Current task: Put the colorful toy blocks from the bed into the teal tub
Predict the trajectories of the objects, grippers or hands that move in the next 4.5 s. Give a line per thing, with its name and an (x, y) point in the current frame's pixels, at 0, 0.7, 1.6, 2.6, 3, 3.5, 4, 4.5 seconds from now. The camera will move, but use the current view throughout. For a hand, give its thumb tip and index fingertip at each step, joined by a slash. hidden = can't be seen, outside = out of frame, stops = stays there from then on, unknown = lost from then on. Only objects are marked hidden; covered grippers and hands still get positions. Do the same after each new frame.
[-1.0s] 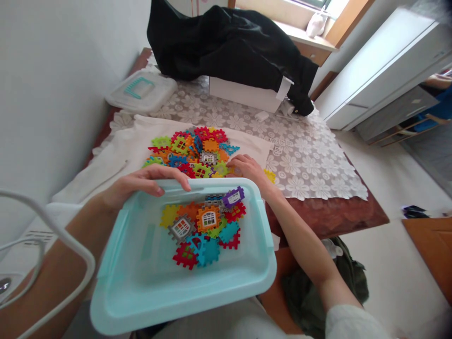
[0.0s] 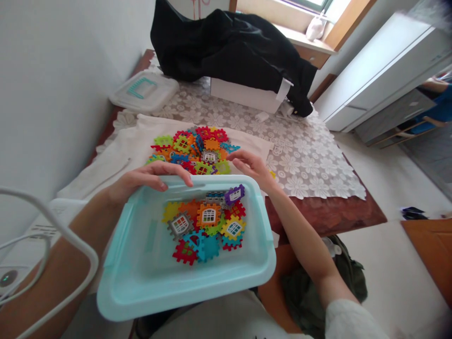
yellow square block: hidden (225, 167) (234, 246) stops
gray window block: (210, 157) (210, 157) (210, 157) (219, 162) (232, 149) (217, 236) stops
right hand: (230, 162)/(226, 159) (231, 167)/(228, 160) (244, 165)/(230, 170) (221, 175)/(217, 170) (234, 155)/(233, 156) (233, 164)/(233, 162) (250, 180)/(246, 172) (245, 167)/(248, 165)

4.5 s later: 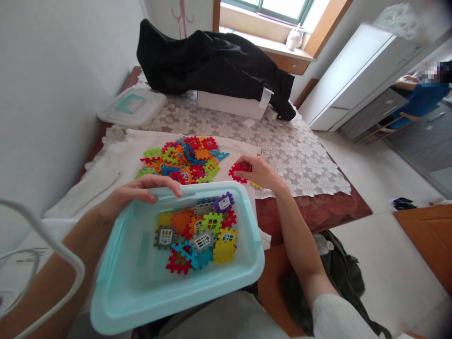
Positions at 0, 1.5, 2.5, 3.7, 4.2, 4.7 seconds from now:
red square block: (239, 172) (222, 219) hidden hidden hidden hidden
red cutout block: hidden (225, 171) (227, 245) stops
lime green cutout block: hidden (211, 167) (211, 167) (225, 164) (206, 229) (206, 229)
left hand: (159, 202)/(176, 195) (159, 203)/(176, 195) (160, 201)/(177, 195) (160, 202)/(177, 197) (158, 166)/(175, 175) (182, 178)/(179, 169)
right hand: (233, 173)/(236, 171) (225, 172)/(231, 165) (234, 204)/(227, 195) (231, 161)/(227, 167) (228, 194)/(209, 187) (228, 194)/(210, 188)

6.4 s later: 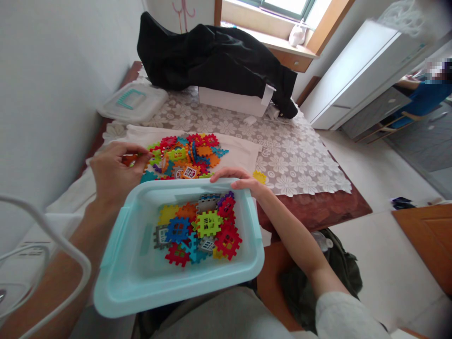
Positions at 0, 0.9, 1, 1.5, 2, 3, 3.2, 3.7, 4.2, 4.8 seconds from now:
orange window block: (130, 159) (165, 217) (165, 217) (165, 217) (165, 217) hidden hidden hidden hidden hidden
bunch of turquoise and orange blocks: hidden hidden hidden (156, 169) (160, 151) (170, 190) (169, 185) (167, 193) (165, 198) (179, 207)
left hand: (152, 153)/(147, 151) (142, 144)/(155, 155) (170, 157)/(167, 154) (172, 166)/(167, 161) (158, 155)/(140, 148) (164, 186)/(154, 181) (159, 181)/(152, 174) (162, 188)/(157, 182) (159, 195)/(163, 179) (167, 190)/(164, 183)
right hand: (230, 188)/(213, 183) (231, 188)/(213, 183) (231, 187)/(214, 184) (231, 187)/(213, 182) (230, 188)/(213, 183) (231, 188)/(214, 183) (231, 188)/(214, 183) (231, 188)/(214, 183) (230, 188)/(213, 182) (213, 177)/(209, 162)

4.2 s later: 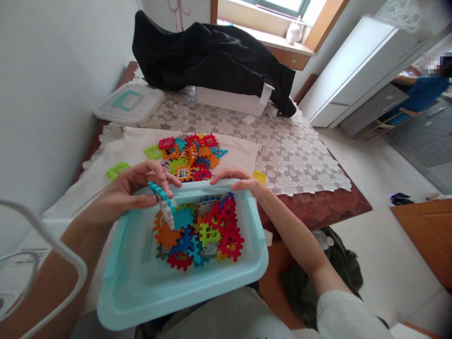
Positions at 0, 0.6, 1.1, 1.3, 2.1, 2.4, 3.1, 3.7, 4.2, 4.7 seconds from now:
teal plastic tub: (184, 250) (183, 250) (185, 236) stops
bunch of turquoise and orange blocks: (164, 203) (179, 211) stops
lime green gear-edged block: hidden hidden hidden hidden (229, 171) (223, 190) (232, 215) stops
left hand: (158, 199)/(162, 182) (167, 193)/(163, 186) (160, 186)/(145, 180) (161, 185)/(146, 180) (161, 185)/(152, 180) stops
right hand: (231, 190)/(213, 184) (213, 178)/(209, 163) (219, 179)/(216, 177) (218, 181)/(217, 175) (232, 170)/(230, 172) (240, 151)/(222, 162) (216, 180)/(207, 163) (216, 179)/(208, 169) (212, 180)/(202, 166) (214, 181)/(204, 175)

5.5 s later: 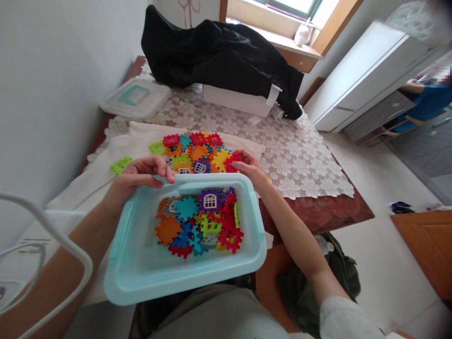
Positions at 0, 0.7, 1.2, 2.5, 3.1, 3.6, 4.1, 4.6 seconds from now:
bunch of red and yellow blocks: (227, 162) (214, 208) (214, 208) (214, 208) hidden hidden hidden hidden
purple window block: (201, 168) (201, 168) (201, 168) (225, 163) (187, 201) stops
right hand: (230, 164)/(232, 156) (236, 158)/(220, 162) (213, 181)/(208, 174) (224, 170)/(225, 161) (237, 159)/(219, 163) (215, 181)/(212, 178) (210, 181)/(205, 175) (213, 183)/(202, 176)

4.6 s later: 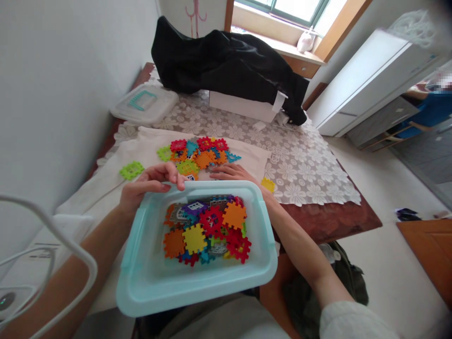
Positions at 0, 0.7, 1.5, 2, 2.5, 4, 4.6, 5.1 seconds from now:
blue cutout block: hidden hidden hidden (227, 177) (226, 176) (212, 256) stops
orange gear-edged block: hidden hidden (206, 162) (206, 162) (206, 162) (206, 162) (213, 172) (218, 171)
right hand: (220, 189)/(209, 181) (219, 188)/(213, 188) (225, 187)/(222, 186) (229, 187)/(219, 179) (226, 185)/(219, 178) (217, 183)/(213, 178) (217, 178)/(214, 171) (219, 179)/(220, 175)

